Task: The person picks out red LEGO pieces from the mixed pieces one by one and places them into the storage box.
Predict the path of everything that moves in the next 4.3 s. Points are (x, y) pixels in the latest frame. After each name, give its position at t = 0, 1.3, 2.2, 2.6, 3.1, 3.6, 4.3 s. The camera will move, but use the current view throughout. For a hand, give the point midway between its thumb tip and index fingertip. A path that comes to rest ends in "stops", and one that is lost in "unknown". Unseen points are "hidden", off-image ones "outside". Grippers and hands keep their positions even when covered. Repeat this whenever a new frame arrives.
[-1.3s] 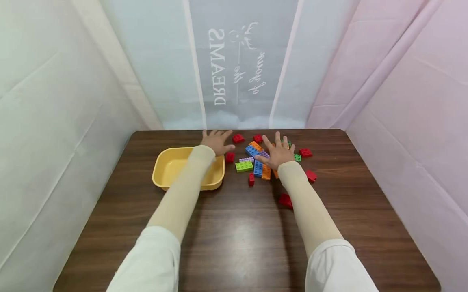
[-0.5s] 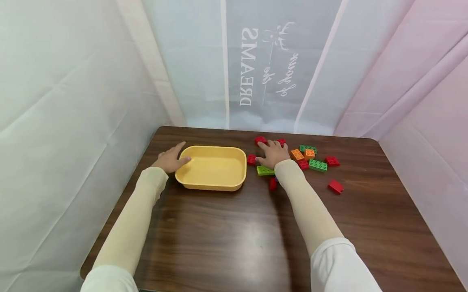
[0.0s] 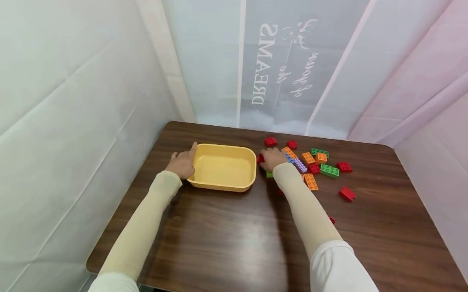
small red LEGO brick: (260, 159) (243, 138) (206, 157) (200, 158) (202, 160) stops
right hand: (263, 160) (245, 139) (209, 157) (204, 160) (207, 160) (220, 148) (256, 136)

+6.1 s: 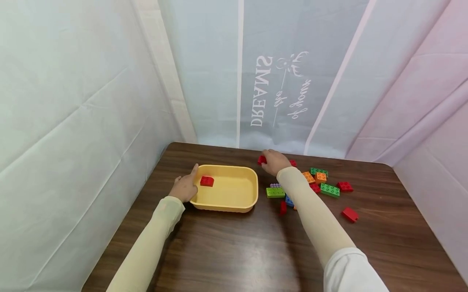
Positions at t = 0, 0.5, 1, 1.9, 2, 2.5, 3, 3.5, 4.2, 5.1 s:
small red LEGO brick: (262, 161) (246, 161) (226, 170) (202, 182) (201, 184) (199, 188) (199, 188) (212, 189) stops
right hand: (266, 160) (248, 163) (229, 172) (209, 187) (208, 188) (205, 193) (203, 192) (205, 178) (239, 166) (316, 165)

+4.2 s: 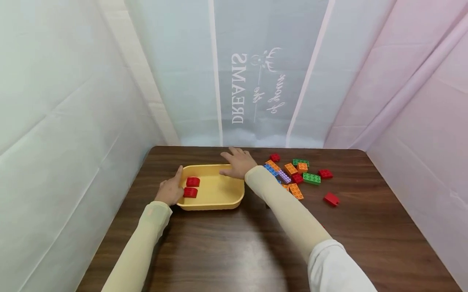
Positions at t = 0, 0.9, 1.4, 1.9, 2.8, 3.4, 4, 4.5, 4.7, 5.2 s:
small red LEGO brick: (325, 174) hidden hidden (325, 172) (302, 150) (264, 153) (222, 168) (204, 179) (199, 183) (196, 188)
left hand: (182, 177) (182, 178) (182, 178) (182, 178) (187, 171) (189, 169) stops
right hand: (223, 163) (297, 156) (326, 167) (332, 173) (305, 152) (266, 154) (224, 170) (205, 183) (202, 187) (199, 190)

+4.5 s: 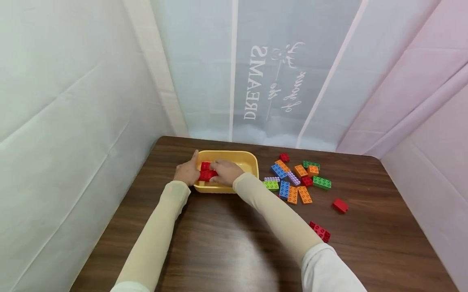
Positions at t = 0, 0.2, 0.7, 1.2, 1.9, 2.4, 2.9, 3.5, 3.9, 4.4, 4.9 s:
small red LEGO brick: (212, 174) (207, 178) (203, 182) (201, 180) (206, 185) stops
small square red LEGO brick: (307, 181) (307, 181) (307, 181) (307, 181) (307, 181) (307, 181) (307, 181) (306, 181) (308, 180) (303, 167) (278, 157)
right hand: (213, 178) (209, 182) (206, 185) (204, 184) (226, 162) (268, 159) (308, 174) (313, 183) (313, 182) (307, 170) (279, 158)

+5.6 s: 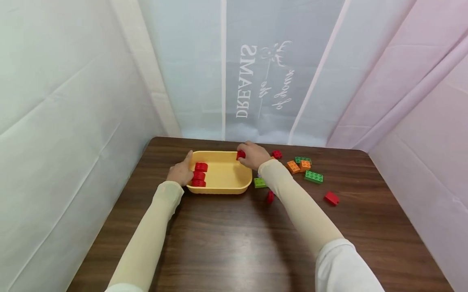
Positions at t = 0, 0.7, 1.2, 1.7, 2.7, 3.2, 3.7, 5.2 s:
small square red LEGO brick: (241, 155) (219, 164) (213, 170) stops
small square red LEGO brick: (276, 154) (276, 154) (276, 154) (276, 154) (276, 154) (275, 152) (274, 146) (232, 161)
right hand: (241, 155) (219, 165) (214, 171) (214, 167) (279, 148) (279, 150) (278, 148) (234, 163)

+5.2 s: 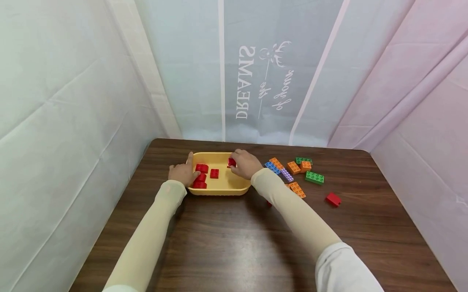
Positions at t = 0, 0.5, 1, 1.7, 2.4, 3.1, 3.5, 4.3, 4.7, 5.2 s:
small square red LEGO brick: (232, 163) (217, 178) (214, 182) stops
right hand: (234, 165) (219, 182) (217, 186) (218, 179) (243, 163) (294, 166) (326, 181) (344, 198) (344, 197) (328, 203)

